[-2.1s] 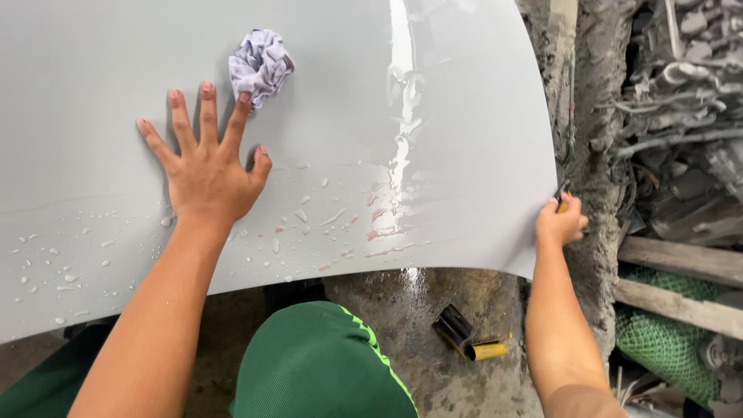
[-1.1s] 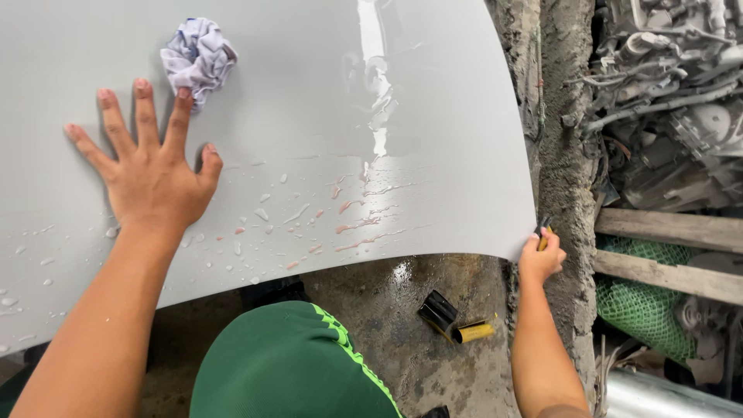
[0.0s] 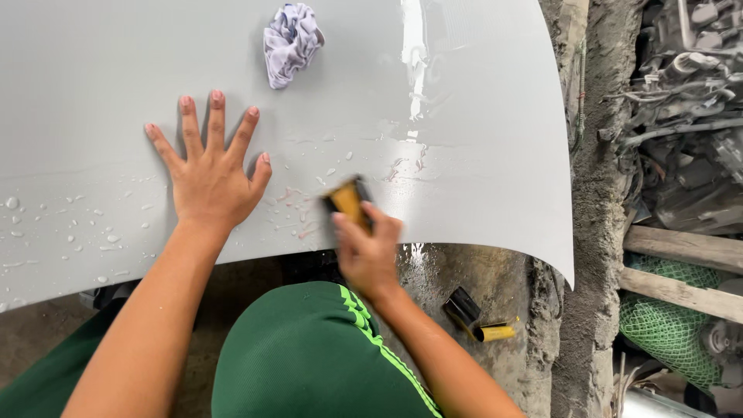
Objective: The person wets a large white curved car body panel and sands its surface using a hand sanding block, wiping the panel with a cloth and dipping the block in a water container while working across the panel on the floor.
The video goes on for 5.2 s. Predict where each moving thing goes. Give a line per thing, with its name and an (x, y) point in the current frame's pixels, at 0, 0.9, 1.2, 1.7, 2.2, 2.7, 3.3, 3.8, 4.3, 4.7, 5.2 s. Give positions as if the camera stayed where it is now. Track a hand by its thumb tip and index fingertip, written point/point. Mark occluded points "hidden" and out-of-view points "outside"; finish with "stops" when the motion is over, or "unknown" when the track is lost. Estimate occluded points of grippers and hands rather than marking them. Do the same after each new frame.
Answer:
black and yellow sanding block: (349, 206) (501, 193) (414, 151) (532, 150) (504, 148) (430, 143) (525, 159) (450, 115) (439, 73) (394, 53) (513, 109)
left hand: (262, 157)/(255, 107) (270, 145)/(260, 98) (268, 150)/(258, 103) (263, 157)/(254, 110) (252, 160)/(245, 110) (258, 165)/(251, 111) (266, 163)/(261, 111) (260, 161)/(254, 109) stops
right hand: (348, 235)/(345, 219) (485, 202)/(493, 188) (400, 174)/(404, 160) (517, 156)/(525, 146) (488, 168)/(493, 156) (412, 167)/(417, 150) (512, 171)/(520, 160) (434, 139)/(439, 121) (431, 101)/(431, 84) (397, 87)/(397, 67) (500, 131)/(508, 115)

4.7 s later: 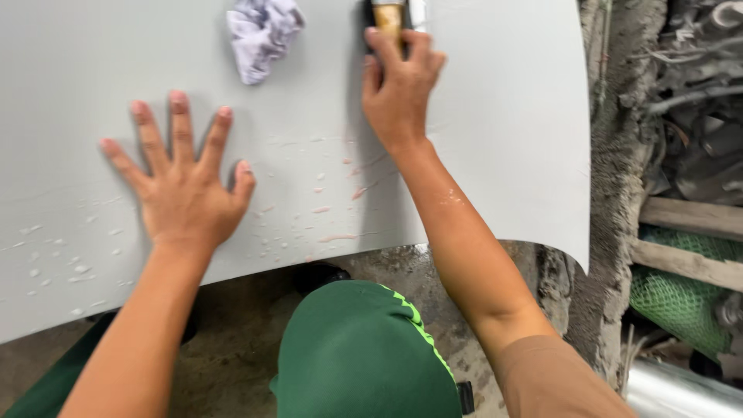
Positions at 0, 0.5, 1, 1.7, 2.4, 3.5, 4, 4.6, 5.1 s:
black and yellow sanding block: (388, 21) (527, 80) (549, 114) (591, 125) (527, 173) (553, 242) (575, 244) (474, 218) (378, 231)
left hand: (242, 167)/(227, 106) (239, 168)/(221, 104) (236, 167)/(222, 106) (235, 168)/(219, 110) (232, 170)/(215, 112) (208, 166)/(185, 110) (212, 170)/(189, 113) (234, 163)/(215, 102) (192, 167)/(167, 110)
right hand: (394, 62)/(392, 39) (511, 106)/(520, 87) (533, 133)/(544, 114) (578, 125)/(590, 113) (517, 189)/(527, 177) (551, 249)/(559, 243) (561, 250)/(573, 244) (462, 244)/(454, 235) (388, 249)/(366, 251)

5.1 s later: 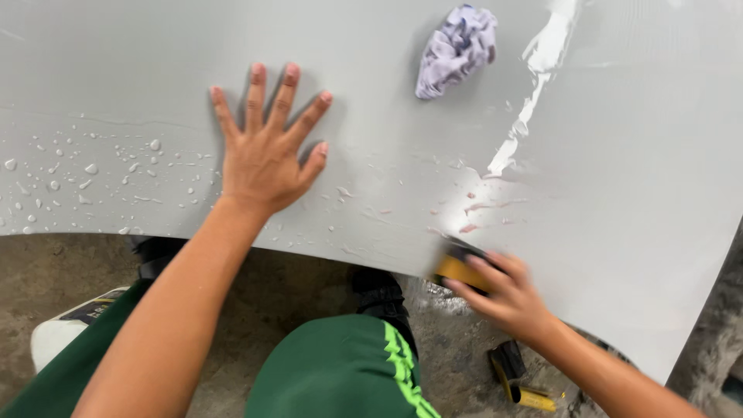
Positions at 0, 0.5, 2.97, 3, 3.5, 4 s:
black and yellow sanding block: (463, 268) (390, 228) hidden hidden (565, 201) (602, 232)
crumpled lavender cloth: (456, 51) (456, 51) hidden hidden (470, 29) (525, 183)
white plastic water container: (74, 332) (74, 332) (71, 360) (70, 360) (88, 339) (112, 312)
left hand: (333, 148)/(336, 93) (338, 134)/(344, 84) (32, 394)/(38, 381) (22, 391)/(26, 374) (454, 68)/(486, 4) (531, 214)/(544, 189)
right hand: (464, 288)/(447, 283) (411, 256)/(393, 249) unknown

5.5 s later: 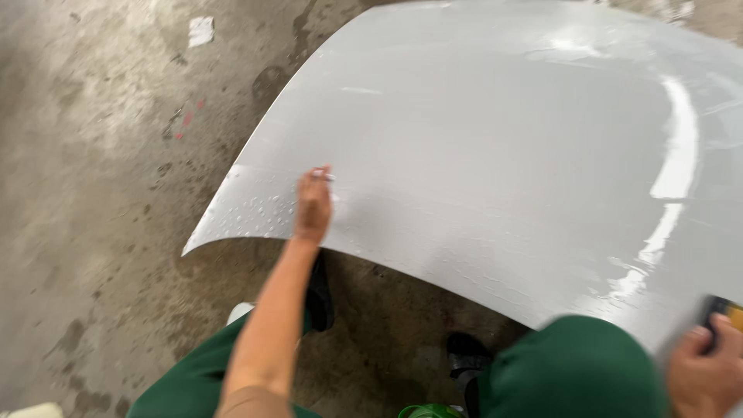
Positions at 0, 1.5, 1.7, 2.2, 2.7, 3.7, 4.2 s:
black and yellow sanding block: hidden (575, 280) (585, 286) (445, 272) (525, 300) (495, 258) (500, 224)
crumpled lavender cloth: (324, 178) (391, 211) (392, 211) (388, 210) (386, 212) (382, 208) (390, 211)
left hand: (329, 183)/(332, 166) (380, 247)/(392, 175) stops

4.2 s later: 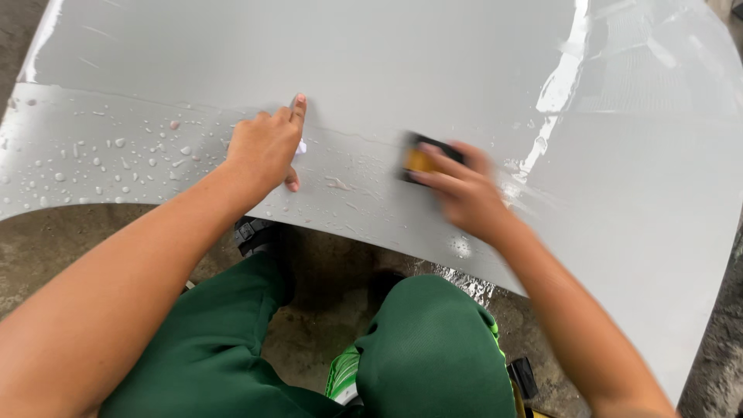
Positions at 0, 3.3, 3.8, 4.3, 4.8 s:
black and yellow sanding block: (430, 161) hidden hidden (649, 49) (384, 115)
crumpled lavender cloth: (298, 149) (165, 173) (101, 258) (45, 331) (408, 88)
left hand: (291, 193)/(297, 96) (195, 184)/(166, 158) (179, 286)/(149, 270) (20, 321)/(34, 290) (439, 91)/(399, 91)

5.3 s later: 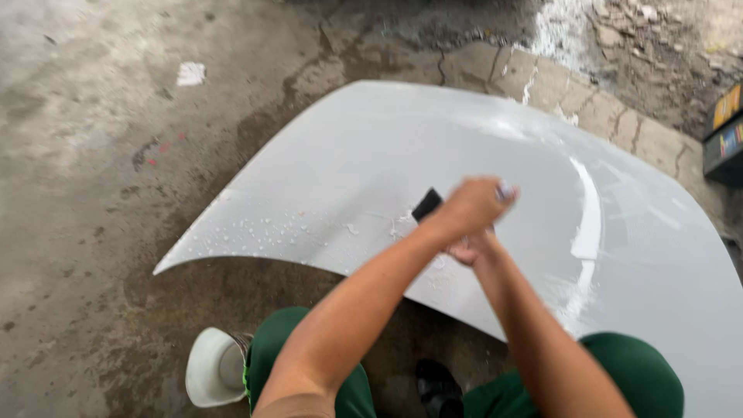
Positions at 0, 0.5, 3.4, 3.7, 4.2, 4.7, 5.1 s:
black and yellow sanding block: (431, 209) (529, 284) (595, 372) (625, 388) (407, 286) (435, 307) (420, 293)
crumpled lavender cloth: (503, 192) (356, 221) hidden hidden (381, 229) (362, 226) (364, 226)
left hand: (514, 189)/(492, 198) (357, 223)/(357, 206) unknown
right hand: (459, 196)/(440, 202) (538, 308)/(515, 287) (569, 386)/(586, 367) (617, 415)/(614, 391) (424, 322)/(404, 298) (451, 333)/(424, 317) (436, 317)/(411, 302)

